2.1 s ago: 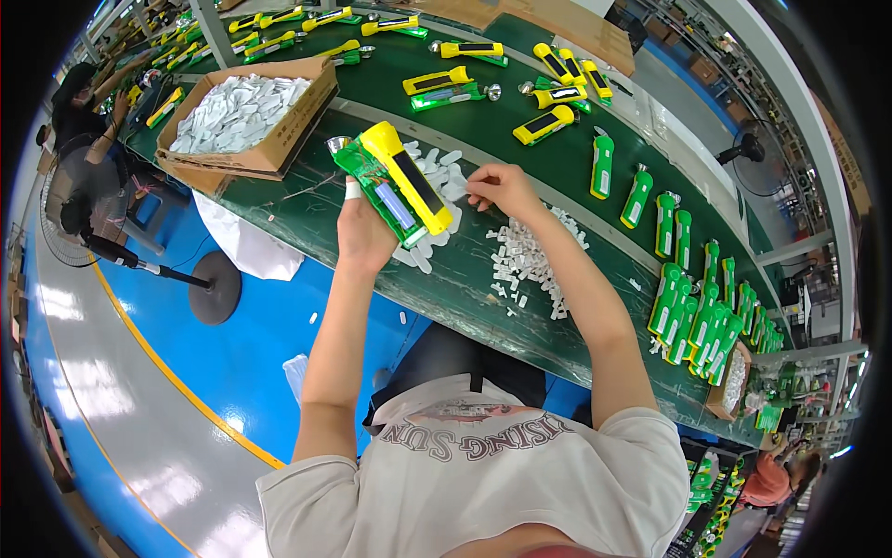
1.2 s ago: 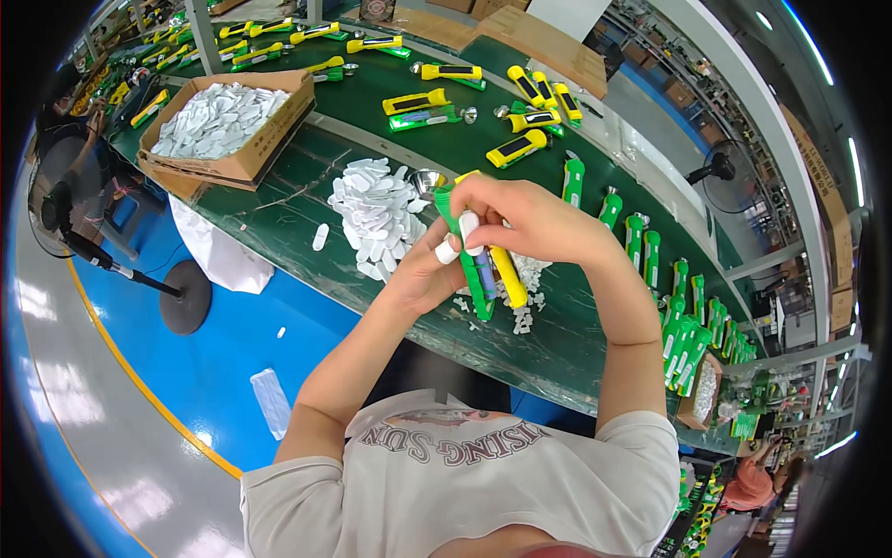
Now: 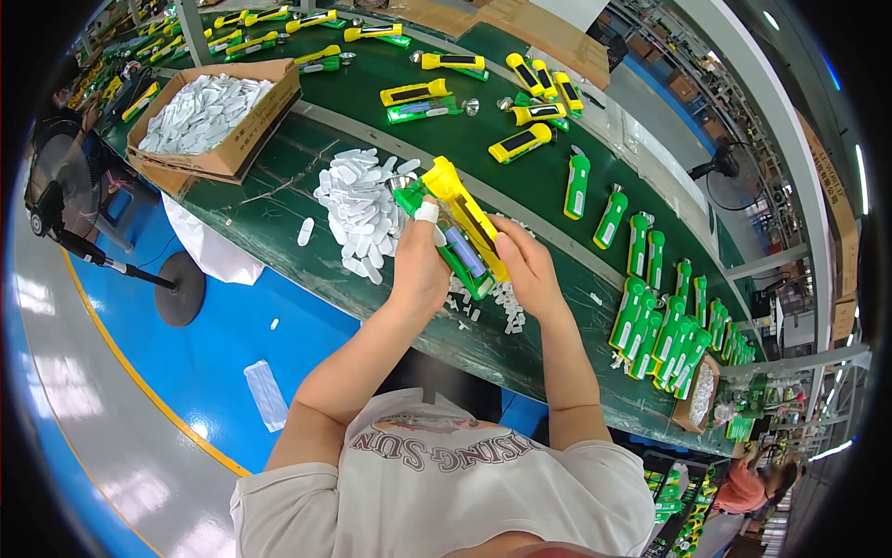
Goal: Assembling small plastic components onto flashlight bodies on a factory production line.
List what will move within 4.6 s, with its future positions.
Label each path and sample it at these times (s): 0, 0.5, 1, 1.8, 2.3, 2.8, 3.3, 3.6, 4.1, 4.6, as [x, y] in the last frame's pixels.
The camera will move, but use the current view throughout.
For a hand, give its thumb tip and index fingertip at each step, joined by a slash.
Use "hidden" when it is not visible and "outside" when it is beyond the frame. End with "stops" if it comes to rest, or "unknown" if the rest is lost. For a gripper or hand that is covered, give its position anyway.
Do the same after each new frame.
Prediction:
green and yellow flashlight: [452, 227] [462, 227] [449, 226] [473, 249] [485, 240] [517, 257] [550, 242] [592, 188] [585, 198] [585, 198]
green and yellow flashlight: [520, 142] [520, 142] [520, 142] [520, 142] [520, 142] [520, 142] [520, 142] [520, 142] [485, 136] [375, 177]
left hand: [426, 199]/[446, 195] [445, 208]/[454, 205] [446, 218]/[448, 204] [443, 242]/[453, 249] [435, 217]/[460, 225] [497, 267]/[493, 237] [523, 239]/[518, 221] [538, 146]/[532, 122] [496, 133]/[491, 135] [376, 145]/[396, 165]
right hand: [500, 239]/[486, 222] [503, 235]/[484, 223] [485, 258]/[483, 231] [483, 298]/[483, 273] [531, 267]/[539, 260] [520, 269]/[520, 259] [523, 243]/[539, 228] [548, 189]/[571, 189] [520, 196]/[534, 192] [437, 238]/[441, 228]

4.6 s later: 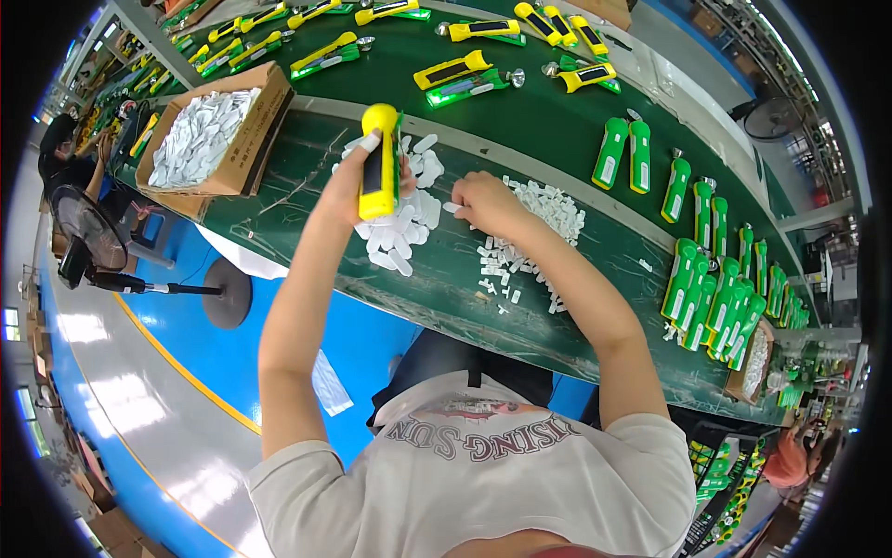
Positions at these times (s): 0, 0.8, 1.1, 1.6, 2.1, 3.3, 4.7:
green and yellow flashlight: [379, 163] [516, 206] [519, 199] [509, 194] [507, 179] [476, 189] [469, 200]
white oval plastic cover: [454, 208] [538, 183] [525, 184] [518, 193] [501, 193] [440, 172] hidden
left hand: [372, 130]/[400, 146] [484, 173]/[531, 171] [487, 182]/[522, 172] [500, 195]/[512, 170] [485, 187]/[500, 157] [458, 162]/[473, 154] [474, 196]/[475, 182]
right hand: [461, 214]/[463, 202] [540, 186]/[538, 178] [528, 195]/[534, 179] [519, 202]/[524, 187] [532, 228]/[567, 159] [524, 222]/[516, 195] [493, 261]/[491, 208]

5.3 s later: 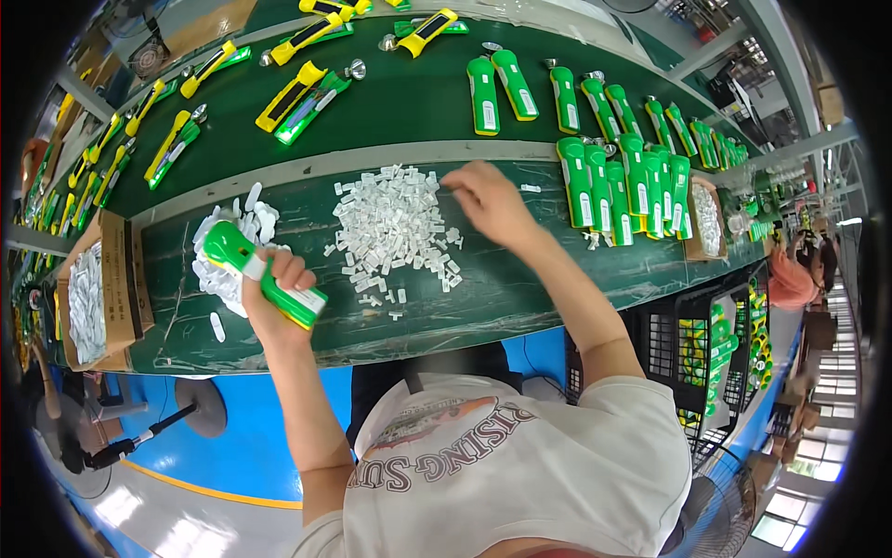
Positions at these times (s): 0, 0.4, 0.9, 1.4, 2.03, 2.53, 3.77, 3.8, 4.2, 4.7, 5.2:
green and yellow flashlight: [265, 275] [304, 235] [393, 219] [393, 214] [424, 107] [414, 100] [436, 90] stops
green and yellow flashlight: [428, 31] [428, 31] [428, 31] [428, 31] [447, 27] [427, 28] [205, 257] [211, 256] [301, 245] [286, 218] [289, 220]
white oval plastic cover: hidden hidden hidden hidden hidden hidden [294, 234] [290, 220] [276, 249] [297, 233] [306, 226]
small white switch piece: hidden [446, 198] [415, 190] [389, 211] hidden hidden hidden hidden hidden hidden hidden
left hand: [254, 255]/[266, 260] [266, 229]/[307, 207] [376, 212]/[374, 192] [394, 225]/[369, 185] [423, 90]/[426, 88] [426, 79]/[406, 82] [175, 283]/[192, 241] [178, 279]/[198, 233] [251, 251]/[293, 183] [259, 217]/[287, 181] [261, 215]/[278, 193]
right hand: [459, 199]/[447, 179] [455, 199]/[448, 187] [416, 198]/[410, 187] [398, 212]/[396, 201] [457, 42]/[463, 24] [460, 41]/[459, 25] [296, 236]/[293, 228] [293, 224]/[292, 220] [278, 250]/[256, 239] [328, 228]/[320, 180] [344, 220]/[322, 191]

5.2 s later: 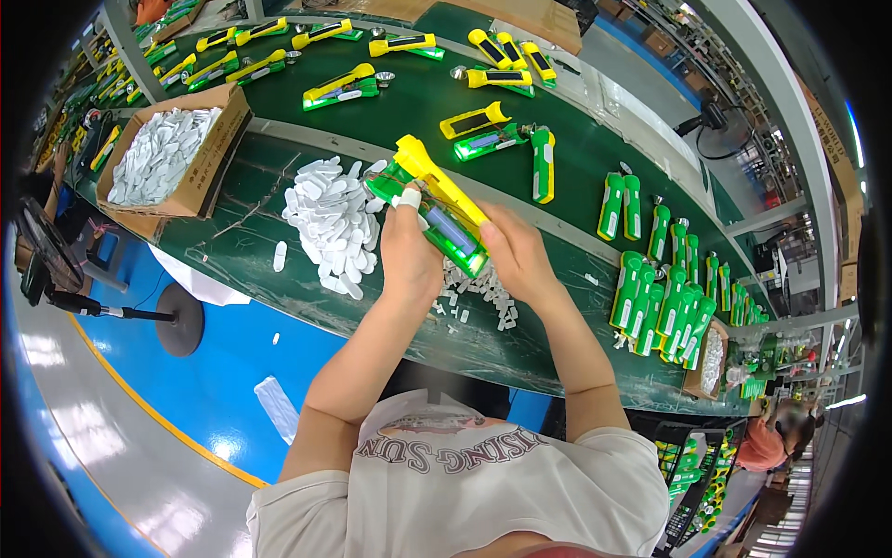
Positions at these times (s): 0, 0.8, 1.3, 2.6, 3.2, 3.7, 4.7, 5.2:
green and yellow flashlight: [435, 205] [481, 220] [438, 221] [500, 239] [523, 248] [517, 252] [570, 187] [617, 204]
green and yellow flashlight: [479, 131] [479, 131] [479, 131] [479, 131] [479, 131] [479, 131] [479, 131] [521, 151]
small white switch piece: hidden hidden hidden [499, 236] [519, 238] [515, 249] hidden hidden
left hand: [408, 188]/[422, 180] [449, 218]/[459, 207] [400, 191]/[420, 204] [494, 250]/[491, 214] [506, 257]/[505, 218] [502, 263]/[500, 222] [564, 175]/[535, 148] [506, 174]/[496, 135]
right hand: [481, 230]/[471, 200] [470, 277]/[466, 243] [519, 259]/[523, 253] [500, 239]/[522, 204] [523, 250]/[528, 235] [524, 254]/[528, 244] [558, 218]/[575, 192] [545, 184]/[557, 176]

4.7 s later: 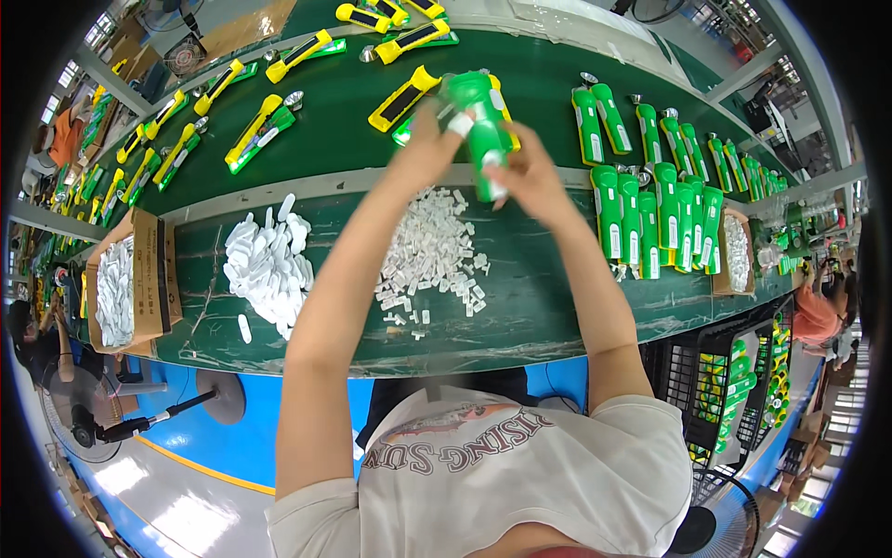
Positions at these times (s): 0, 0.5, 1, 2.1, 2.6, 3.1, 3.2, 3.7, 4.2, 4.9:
green and yellow flashlight: [479, 134] [552, 128] stops
green and yellow flashlight: [407, 105] [431, 109] [254, 207] [284, 262] [299, 254] [299, 254] [297, 254] [315, 256] [282, 261] [396, 242]
white oval plastic cover: hidden hidden hidden [310, 245] [332, 250] [315, 237] [334, 249] hidden hidden hidden
left hand: [473, 121]/[434, 103] [428, 139]/[402, 103] [249, 200]/[264, 195] [295, 252]/[317, 205] [302, 232]/[321, 210] [322, 224]/[327, 205] [315, 230]/[322, 209] [300, 236]/[319, 212] [283, 247]/[296, 241] [401, 231]/[402, 207]
right hand: [487, 171]/[501, 130] [472, 132]/[482, 117] [335, 216]/[329, 203] [319, 243]/[310, 223] [371, 254]/[364, 202] [365, 255]/[353, 211] [368, 258]/[350, 209] [385, 276]/[370, 217] [465, 204]/[453, 187] [440, 223]/[434, 214]

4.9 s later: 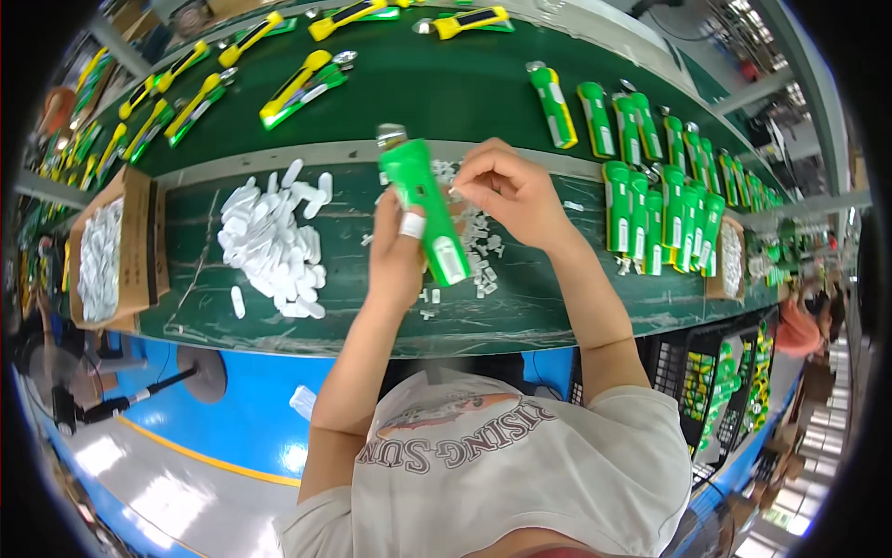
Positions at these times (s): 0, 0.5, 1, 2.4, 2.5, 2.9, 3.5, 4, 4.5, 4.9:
green and yellow flashlight: [424, 211] [417, 202] [429, 123] [426, 83] stops
green and yellow flashlight: [468, 21] [468, 21] [468, 21] [369, 57] [327, 81] [208, 247] [298, 234] [318, 223] [326, 212] [326, 208]
white oval plastic cover: hidden hidden hidden hidden hidden [313, 206] [288, 249] [315, 251] [310, 235] [293, 211]
small white switch piece: [454, 190] [425, 193] [434, 106] hidden hidden hidden hidden hidden hidden hidden
left hand: [418, 203]/[416, 179] [427, 208]/[403, 176] [433, 112]/[431, 96] [340, 59]/[380, 53] [307, 84]/[343, 72] [180, 255]/[210, 227] [274, 254]/[290, 191] [307, 256]/[309, 193] [278, 212]/[306, 182] [303, 199]/[315, 178]
right hand: [462, 197]/[457, 187] [432, 192]/[445, 176] [440, 104]/[451, 66] [384, 91]/[397, 50] [347, 120]/[355, 70] [324, 205]/[317, 194] [307, 252]/[284, 232] [344, 256]/[311, 235] [388, 227]/[370, 191] [372, 247]/[355, 193]

